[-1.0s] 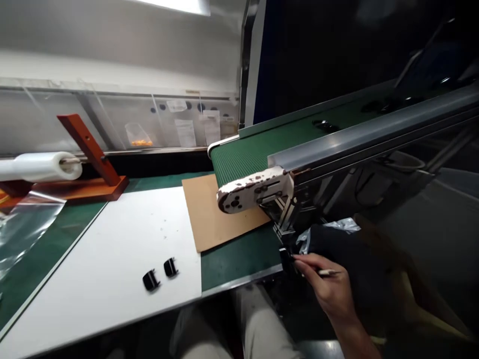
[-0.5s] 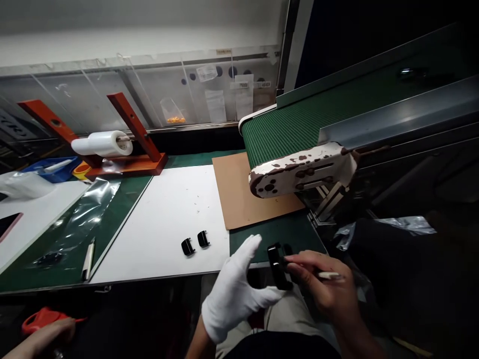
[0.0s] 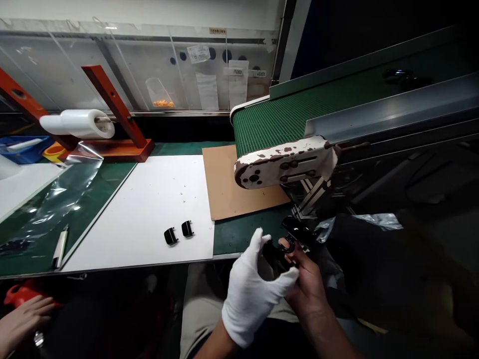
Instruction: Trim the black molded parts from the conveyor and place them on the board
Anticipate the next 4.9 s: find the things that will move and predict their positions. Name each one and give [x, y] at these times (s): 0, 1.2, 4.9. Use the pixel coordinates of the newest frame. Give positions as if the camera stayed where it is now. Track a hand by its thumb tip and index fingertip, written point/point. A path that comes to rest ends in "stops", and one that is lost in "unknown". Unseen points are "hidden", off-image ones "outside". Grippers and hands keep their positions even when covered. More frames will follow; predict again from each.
black molded part: [273, 258] [272, 275] [319, 265]
black molded part: [298, 231] [288, 257] [345, 245]
pale-handled trimming knife: hidden [307, 260] [353, 279]
black plastic runner: [288, 248] [280, 265] [333, 257]
left hand: [290, 270]/[260, 229] [289, 276]/[271, 268] unknown
right hand: [290, 242]/[286, 244] [276, 270]/[276, 258] [335, 258]/[340, 268]

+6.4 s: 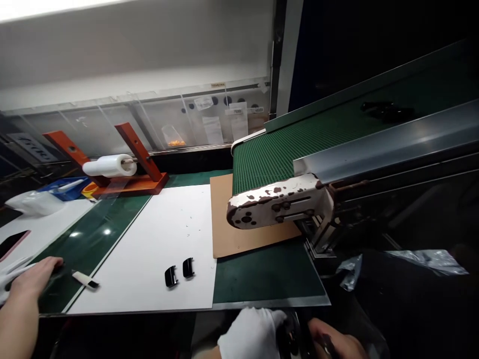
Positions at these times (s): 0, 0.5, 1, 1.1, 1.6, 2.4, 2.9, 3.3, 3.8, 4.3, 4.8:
black molded part: [290, 334] [268, 343] [241, 354] [247, 352] [257, 353] [232, 243] stops
black molded part: hidden hidden hidden [274, 324] [284, 340] [296, 328] [277, 334] [270, 337] [270, 357] outside [278, 334]
pale-handled trimming knife: hidden hidden hidden hidden [313, 351] outside [316, 357] outside outside outside [287, 346]
black plastic runner: hidden hidden hidden [261, 337] [270, 349] [318, 342] [300, 335] [288, 338] outside hidden hidden
left hand: [291, 351]/[290, 337] [140, 300]/[152, 256] outside/[245, 309] outside/[245, 308] outside/[262, 337] [238, 245]/[234, 239] outside/[273, 290] outside/[278, 335] [281, 357]/[274, 338] outside/[288, 345] [268, 344]/[271, 333]

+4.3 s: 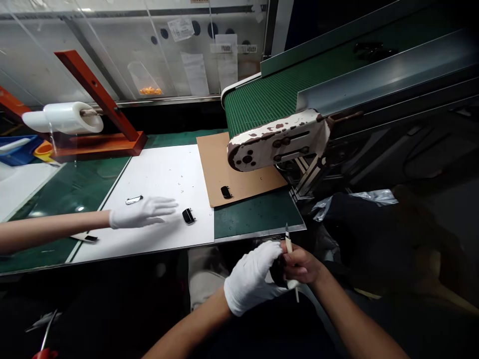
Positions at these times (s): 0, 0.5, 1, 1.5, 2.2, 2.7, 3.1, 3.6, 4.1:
black molded part: [278, 269] [266, 248] [258, 253] [253, 248] [271, 266] stops
pale-handled trimming knife: [291, 259] [276, 252] [371, 227] [355, 235] [310, 258] [316, 257] stops
left hand: [287, 279]/[278, 247] [261, 255]/[263, 250] [276, 259]/[269, 235] [272, 256]/[262, 228] [297, 282]/[287, 244] [301, 286]/[296, 250] [301, 282]/[288, 257] [299, 277]/[287, 258] [299, 276]/[285, 257]
right hand: [277, 252]/[281, 264] [274, 254]/[272, 260] [362, 220]/[371, 226] unknown

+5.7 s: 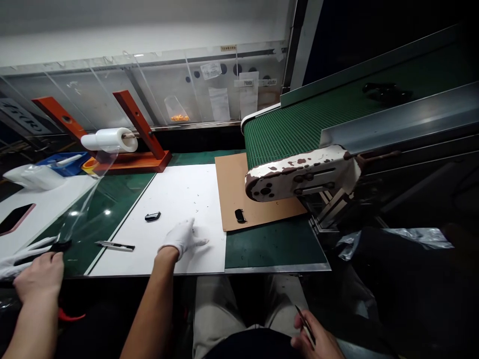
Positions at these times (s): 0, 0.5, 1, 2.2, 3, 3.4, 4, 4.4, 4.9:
black molded part: [240, 216] [241, 217] [250, 233] [288, 324] [280, 310] [274, 306] [274, 310] [277, 307] [286, 317]
pale-handled trimming knife: hidden hidden [314, 295] [350, 316] [341, 307] [338, 312] [344, 318] [331, 322] [345, 333]

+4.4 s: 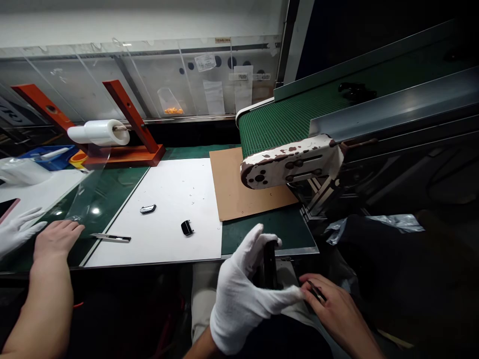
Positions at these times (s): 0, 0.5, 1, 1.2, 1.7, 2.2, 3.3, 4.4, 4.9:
black molded part: [269, 264] [276, 274] [283, 280] [281, 278] [245, 249] [204, 235] hidden hidden [211, 235]
pale-handled trimming knife: [317, 292] [325, 288] [321, 291] [319, 290] [315, 277] [303, 308] hidden hidden [314, 290]
pair of black molded parts on a runner: [356, 93] [356, 93] [356, 93] [356, 93] [356, 93] [356, 93] [356, 93] [283, 159] [280, 282]
left hand: [301, 291]/[263, 227] [303, 293]/[268, 232] [305, 303]/[275, 236] [302, 299]/[273, 236] [258, 258]/[246, 222] [204, 229]/[202, 221] [364, 65]/[368, 44] [287, 174]/[281, 163] [279, 280]/[286, 269]
right hand: [301, 285]/[303, 295] [303, 344]/[302, 288] [290, 349]/[289, 288] [287, 341]/[290, 289] [321, 270]/[290, 261] [301, 278]/[289, 283] unknown

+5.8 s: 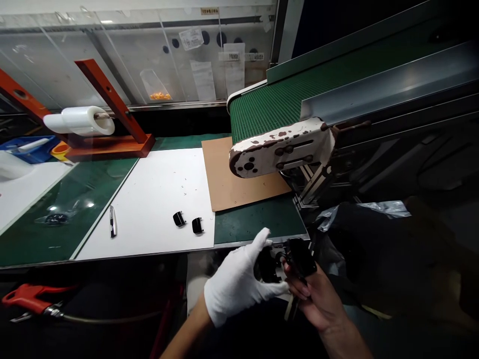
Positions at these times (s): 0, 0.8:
pale-handled trimming knife: [299, 282] [313, 266]

